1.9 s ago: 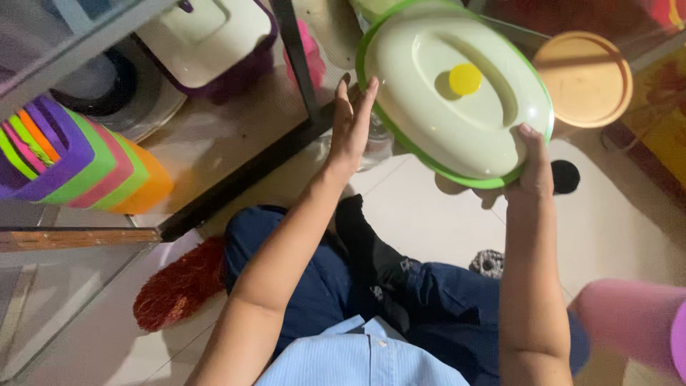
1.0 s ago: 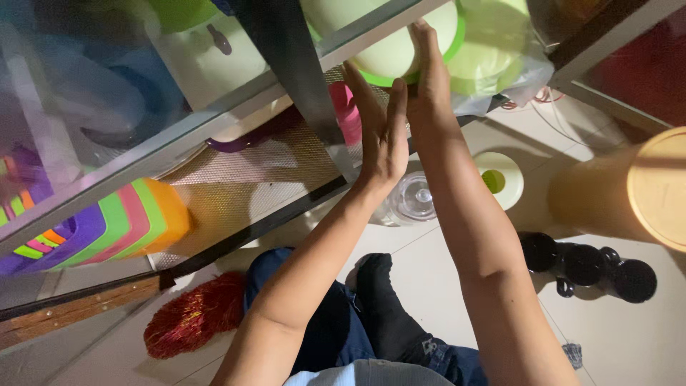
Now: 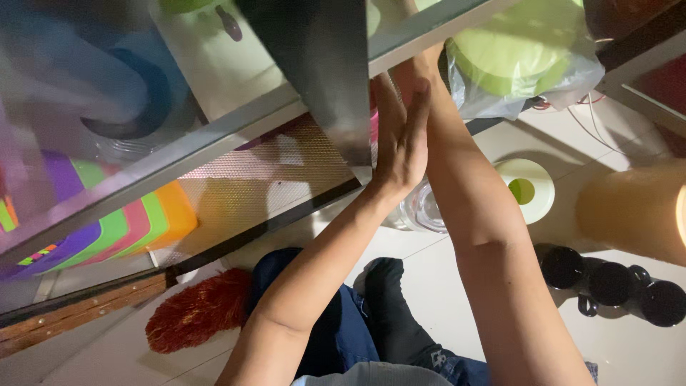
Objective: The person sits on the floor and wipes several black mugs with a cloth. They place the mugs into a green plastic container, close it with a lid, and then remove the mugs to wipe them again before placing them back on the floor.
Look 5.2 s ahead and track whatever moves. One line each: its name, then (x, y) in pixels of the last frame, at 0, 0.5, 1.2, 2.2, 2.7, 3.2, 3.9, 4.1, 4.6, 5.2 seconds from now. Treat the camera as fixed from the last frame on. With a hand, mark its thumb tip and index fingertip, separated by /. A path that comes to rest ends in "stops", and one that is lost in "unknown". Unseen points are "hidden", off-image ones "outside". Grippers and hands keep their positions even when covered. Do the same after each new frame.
oval green dish with white lid: (386, 15) (365, 21) (407, 68) (407, 68) (407, 68) (407, 68) (407, 68) (407, 68) hidden hidden
light green container in plastic bag: (517, 48) (517, 48) (517, 48) (529, 60) (548, 68) (446, 41) (396, 33) (392, 40) hidden hidden
left hand: (422, 88)/(381, 44) (434, 96)/(385, 47) (452, 114)/(406, 61) (482, 155)/(437, 108) (472, 146)/(432, 102) (438, 140)/(392, 96) (424, 129)/(386, 92) (423, 131)/(380, 89) (479, 198)/(441, 142) (524, 291)/(508, 253)
right hand: (396, 17)/(398, 17) (408, 17)/(414, 14) (435, 25)/(453, 19) (561, 62)/(552, 66) (580, 75)/(568, 85) (497, 26)/(492, 27) (408, 29)/(415, 25) (414, 46)/(414, 31) (676, 163)/(650, 152) (558, 311)/(569, 301)

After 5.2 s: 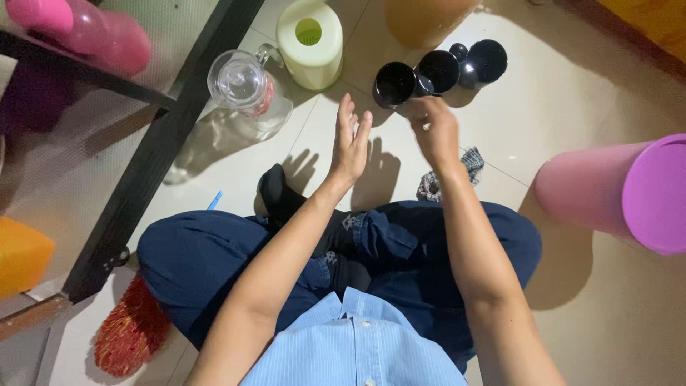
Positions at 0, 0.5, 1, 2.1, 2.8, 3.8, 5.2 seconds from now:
black patterned mug with broken handle: (393, 85) (387, 96) (343, 137) (334, 178) (312, 170) (299, 165) (309, 184)
black and white checkered cloth: (456, 175) (456, 175) (456, 175) (350, 161) (334, 147) (318, 151) (333, 159)
left hand: (365, 115)/(345, 96) (341, 123)/(333, 112) (315, 130)/(336, 114) (363, 197)/(338, 148) (344, 189)/(304, 144) (311, 179)/(291, 149) (271, 165)/(301, 157)
right hand: (411, 116)/(412, 100) (391, 118)/(389, 109) (397, 143)/(387, 127) (338, 168)/(346, 142) (329, 156)/(334, 132) (315, 174)/(309, 148) (339, 178)/(352, 160)

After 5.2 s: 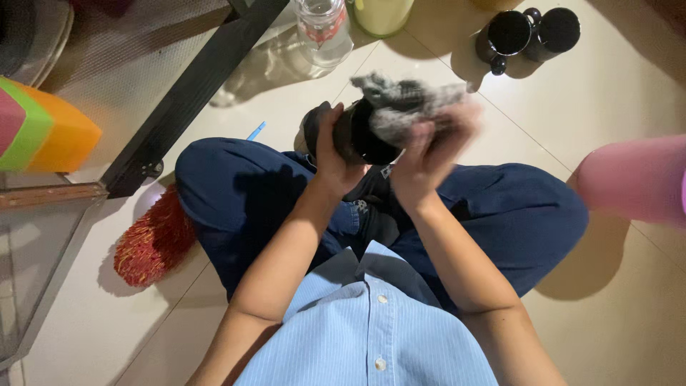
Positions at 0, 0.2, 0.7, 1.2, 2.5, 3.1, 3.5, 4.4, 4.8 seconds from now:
black patterned mug with broken handle: (367, 132) (355, 123) (364, 133) (366, 136) (371, 133) (367, 129) (369, 139) (364, 119) (366, 113)
black and white checkered cloth: (407, 105) (384, 115) (382, 154) (388, 165) (397, 163) (396, 150) (391, 117) (382, 118) (355, 141)
left hand: (332, 104)/(364, 102) (329, 101)/(360, 98) (352, 113)/(359, 100) (362, 126)/(366, 102) (353, 130)/(355, 91) (355, 116)/(368, 115) (345, 120)/(374, 118) (341, 103)/(376, 102) (333, 105)/(366, 108)
right hand: (415, 123)/(433, 108) (351, 168)/(364, 135) (350, 174)/(361, 140) (353, 175)/(360, 148) (383, 151)/(374, 129) (393, 160)/(390, 138) (385, 142)/(382, 100) (389, 144)/(385, 115) (366, 157)/(356, 133)

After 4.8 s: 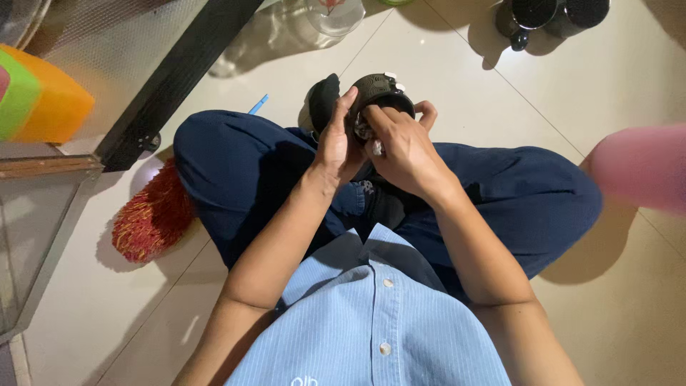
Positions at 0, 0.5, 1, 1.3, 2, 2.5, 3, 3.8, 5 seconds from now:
black patterned mug with broken handle: (381, 102) (365, 112) (362, 111) (371, 119) (377, 127) (375, 133) (378, 134) (383, 118) (376, 126)
black and white checkered cloth: (368, 131) (435, 128) (395, 148) (411, 118) (409, 145) (379, 129) (415, 85) (413, 84) (425, 104)
left hand: (347, 91)/(381, 96) (343, 101)/(352, 96) (346, 107)/(352, 96) (346, 110)/(363, 97) (382, 142)/(381, 86) (404, 177)/(347, 69) (400, 169)/(345, 77) (354, 114)/(388, 100) (344, 100)/(374, 94)
right hand: (377, 148)/(369, 122) (420, 149)/(408, 117) (395, 160)/(383, 133) (385, 152)/(410, 88) (386, 162)/(410, 132) (384, 156)/(387, 141) (407, 105)/(418, 87) (431, 111)/(420, 89) (400, 110)/(413, 91)

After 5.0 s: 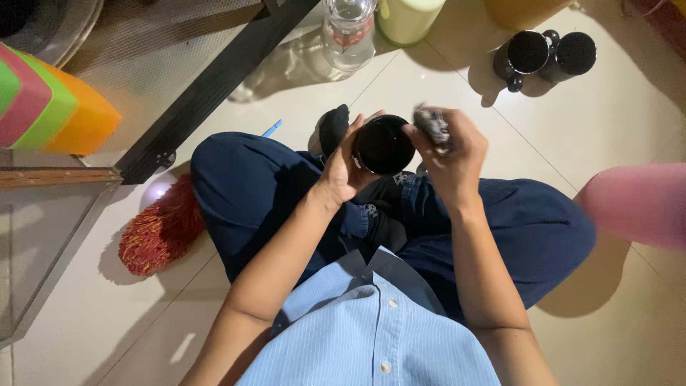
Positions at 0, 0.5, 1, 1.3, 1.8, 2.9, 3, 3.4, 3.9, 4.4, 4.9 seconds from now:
black patterned mug with broken handle: (384, 145) (375, 129) (378, 128) (355, 126) (342, 120) (136, 38) (128, 40) (111, 58) stops
black patterned mug with handle: (523, 56) (523, 56) (523, 56) (523, 56) (523, 56) (523, 56) (523, 56) (523, 56) (523, 56) (545, 76) (499, 86)
black and white checkered cloth: (432, 125) (403, 127) (402, 168) (435, 126) (424, 145) stops
left hand: (356, 119)/(383, 115) (362, 118)/(367, 102) (375, 127)/(370, 101) (339, 115)/(339, 96) (351, 124)/(319, 89) (108, 63)/(24, 24) (108, 61)/(27, 26) (105, 56)/(10, 25) (345, 103)/(302, 50) (461, 145)/(454, 104) (437, 109)/(432, 94)
right hand: (409, 129)/(422, 113) (390, 150)/(382, 126) (404, 140)/(384, 125) (448, 119)/(433, 106) (378, 124)/(383, 107) (103, 61)/(114, 26) (104, 58)/(120, 35) (98, 51)/(102, 29) (354, 80)/(352, 64) (527, 99)/(538, 83) (515, 92)/(509, 92)

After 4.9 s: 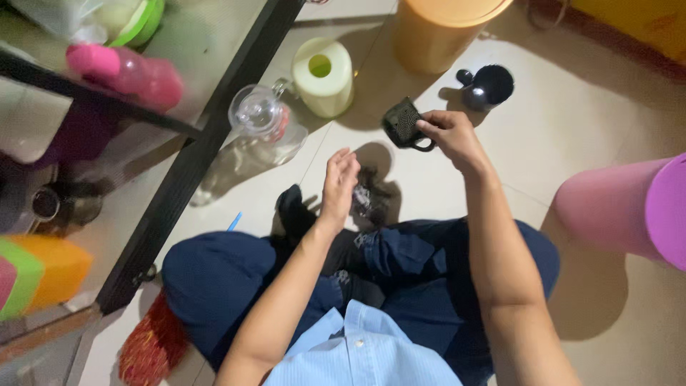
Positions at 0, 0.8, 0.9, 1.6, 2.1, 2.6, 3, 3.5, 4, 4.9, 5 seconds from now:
black patterned mug with handle: (405, 124) (326, 202) (324, 200) (324, 200) (325, 202) (321, 212) (328, 220) (332, 223) (331, 231) (327, 205) (324, 201)
black and white checkered cloth: (368, 198) (367, 196) (367, 187) (340, 194) (342, 192) (333, 202) (333, 187) (334, 187) (370, 194) (383, 180) (359, 200)
left hand: (351, 164)/(347, 149) (290, 196)/(311, 189) (289, 198)/(310, 190) (299, 194)/(318, 182) (302, 196)/(318, 182) (280, 200)/(292, 184) (282, 199)/(314, 222) (308, 197)/(319, 219) (295, 205)/(305, 227) (310, 199)/(330, 186) (304, 194)/(332, 185)
right hand: (419, 127)/(415, 127) (353, 191)/(349, 168) (363, 215)/(356, 177) (352, 233)/(331, 204) (352, 227)/(333, 211) (342, 237)/(329, 211) (342, 208)/(332, 194) (338, 225)/(332, 210) (356, 198)/(351, 184) (365, 195)/(366, 176) (353, 212)/(350, 193)

